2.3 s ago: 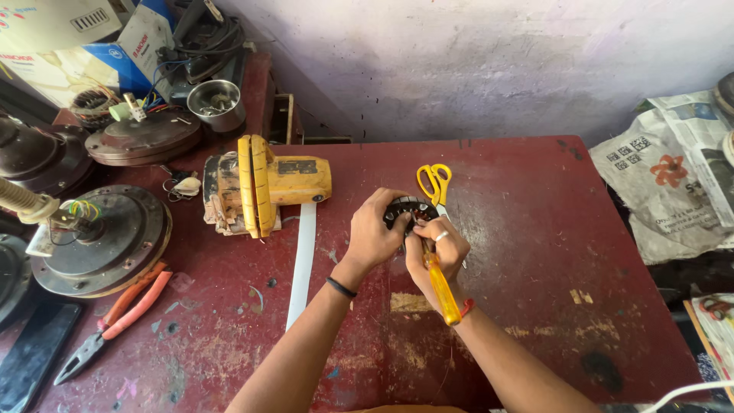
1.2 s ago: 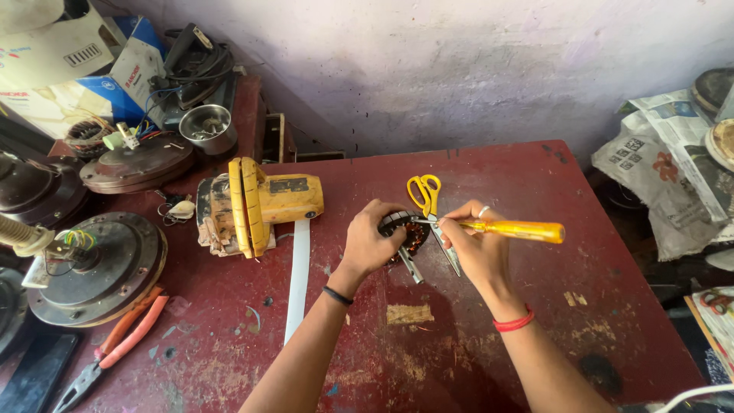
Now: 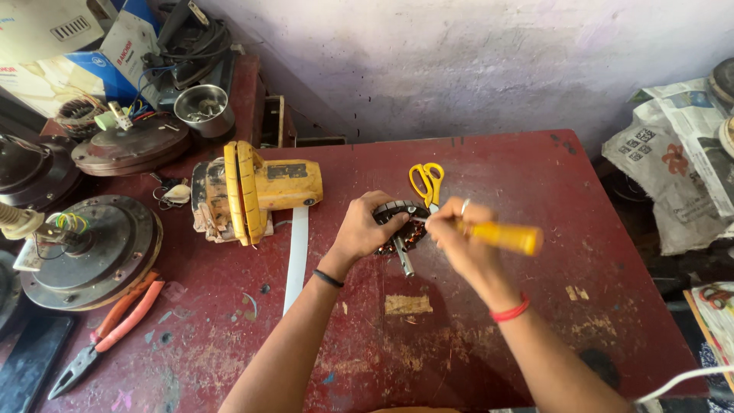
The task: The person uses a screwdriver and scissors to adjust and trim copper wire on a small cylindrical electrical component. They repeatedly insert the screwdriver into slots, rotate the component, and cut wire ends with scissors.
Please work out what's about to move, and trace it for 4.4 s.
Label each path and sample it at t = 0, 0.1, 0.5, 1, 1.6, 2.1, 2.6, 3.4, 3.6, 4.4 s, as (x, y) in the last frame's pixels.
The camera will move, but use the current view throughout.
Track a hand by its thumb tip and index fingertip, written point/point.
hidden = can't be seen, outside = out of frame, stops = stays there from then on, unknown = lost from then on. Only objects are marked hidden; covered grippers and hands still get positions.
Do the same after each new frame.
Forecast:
yellow-handled screwdriver: (475, 231) (476, 203) (465, 237) (517, 226) (492, 211) (455, 203) (438, 212) (467, 273) (491, 249) (432, 294)
round copper-wound motor stator with shaft: (400, 226) (400, 226) (400, 228) (398, 226) (394, 233) (377, 251) (375, 257) (379, 258) (395, 244) (386, 242)
left hand: (405, 217)/(400, 210) (405, 219)/(400, 210) (403, 221)/(398, 212) (395, 219)/(390, 205) (391, 234)/(392, 213) (371, 261)/(376, 234) (360, 264)/(370, 243) (374, 270)/(368, 251) (387, 248)/(388, 232) (377, 252)/(383, 234)
right hand: (431, 221)/(431, 228) (431, 207)/(435, 215) (424, 219)/(430, 230) (465, 194)/(466, 196) (442, 205)/(437, 194) (414, 222)/(412, 224) (395, 238)/(396, 240) (414, 261)/(411, 260) (436, 238)/(434, 240) (408, 254)/(408, 248)

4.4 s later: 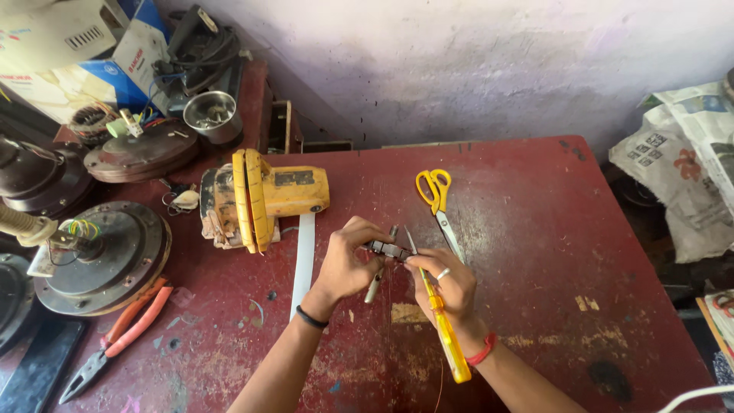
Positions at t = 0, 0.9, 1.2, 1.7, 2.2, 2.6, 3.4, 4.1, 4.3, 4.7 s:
yellow-handled screwdriver: (437, 305) (487, 222) (493, 227) (507, 219) (483, 184) (494, 199) (479, 210) (520, 192) (511, 213) (522, 240)
round copper-wound motor stator with shaft: (391, 251) (422, 241) (421, 239) (421, 235) (419, 236) (414, 235) (415, 234) (429, 235) stops
left hand: (382, 261)/(388, 243) (412, 258)/(419, 236) (412, 255)/(413, 236) (418, 252)/(418, 234) (417, 251)/(415, 235) (412, 249)/(411, 233) (404, 251)/(411, 233) (413, 251)/(422, 231) stops
right hand: (413, 264)/(414, 258) (441, 233)/(437, 233) (442, 237)/(438, 233) (448, 225)/(451, 229) (444, 218)/(443, 222) (444, 222)/(441, 223) (436, 229)/(431, 226) (465, 212)/(461, 217) (457, 228)/(453, 231) (463, 241)/(458, 237)

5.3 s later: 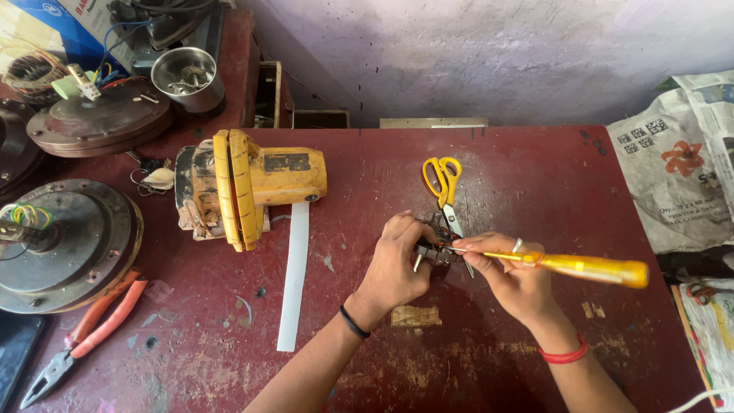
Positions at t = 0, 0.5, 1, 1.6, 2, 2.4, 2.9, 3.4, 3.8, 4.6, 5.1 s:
yellow-handled screwdriver: (541, 260) (520, 265) (486, 170) (496, 192) (547, 222) (546, 234) (544, 232) (533, 214) (545, 186) (539, 251) (537, 243)
right hand: (470, 257)/(466, 250) (456, 255)/(456, 249) (451, 211)/(449, 213) (464, 214)/(462, 218) (494, 234)/(486, 234) (488, 243)/(481, 242) (485, 242)/(480, 241) (478, 230)/(472, 229) (493, 206)/(487, 211) (476, 249)/(470, 246) (473, 247)/(467, 247)

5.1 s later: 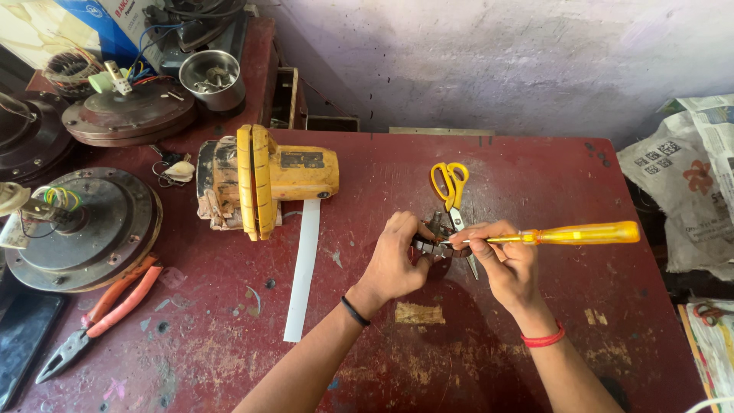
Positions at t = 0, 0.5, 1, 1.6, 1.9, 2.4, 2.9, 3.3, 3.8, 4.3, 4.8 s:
yellow-handled screwdriver: (537, 236) (534, 235) (539, 226) (532, 206) (529, 207) (516, 199) (532, 239) (528, 267) (535, 249) (531, 270) (528, 266)
right hand: (476, 239)/(470, 239) (478, 241)/(474, 235) (489, 233)/(485, 232) (478, 226)/(474, 224) (474, 227)/(470, 226) (472, 217)/(470, 217) (473, 240)/(470, 236) (469, 252)/(468, 247) (477, 247)/(477, 242) (470, 260)/(476, 252) (474, 260)/(481, 249)

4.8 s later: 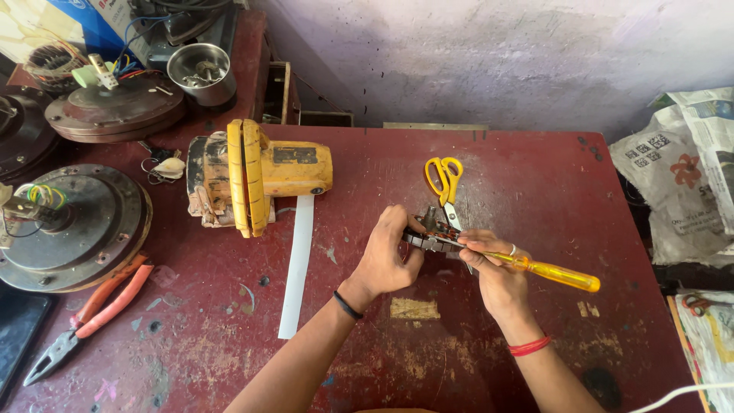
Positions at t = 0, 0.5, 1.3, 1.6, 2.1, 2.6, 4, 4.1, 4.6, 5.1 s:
yellow-handled screwdriver: (522, 263) (519, 259) (533, 231) (531, 231) (526, 229) (528, 247) (520, 255) (533, 236) (545, 233) (539, 230)
round copper-wound motor stator with shaft: (431, 239) (431, 239) (433, 241) (434, 241) (434, 241) (433, 241) (439, 249) (442, 253) stops
left hand: (410, 251)/(415, 232) (413, 253)/(416, 232) (418, 256)/(416, 234) (419, 256)/(417, 234) (417, 257)/(414, 234) (417, 256)/(414, 234) (447, 273)/(419, 244) (455, 278)/(430, 249) (453, 274)/(432, 246) (450, 274)/(432, 247)
right hand: (469, 257)/(475, 246) (459, 251)/(462, 242) (481, 235)/(483, 229) (479, 235)/(480, 229) (475, 237)/(476, 231) (471, 248)/(478, 243) (458, 245)/(465, 243) (466, 231)/(476, 231) (492, 236)/(494, 236) (487, 236)/(489, 236)

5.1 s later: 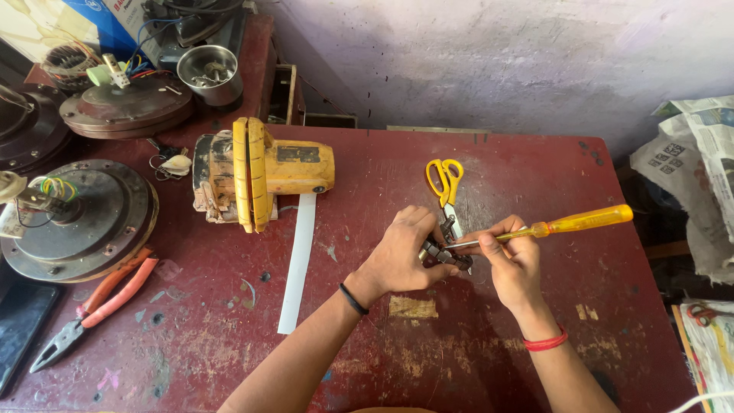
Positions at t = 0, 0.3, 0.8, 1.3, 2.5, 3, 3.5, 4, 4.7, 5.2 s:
yellow-handled screwdriver: (539, 229) (538, 227) (537, 223) (537, 226) (514, 217) (508, 191) (486, 188) (543, 217) (514, 203) (550, 213)
left hand: (451, 271)/(433, 244) (453, 274)/(433, 246) (455, 275)/(434, 247) (454, 277)/(434, 247) (439, 266)/(442, 246) (420, 259)/(436, 245) (419, 259)/(442, 241) (422, 261)/(444, 243) (421, 259)/(436, 241) (431, 261)/(442, 242)
right hand: (487, 234)/(489, 235) (487, 231)/(491, 234) (478, 232)/(487, 235) (490, 232)/(494, 234) (487, 222)/(485, 222) (466, 216)/(470, 218) (459, 210)/(458, 211) (482, 233)/(483, 235) (464, 225)/(466, 226) (515, 220)/(514, 223)

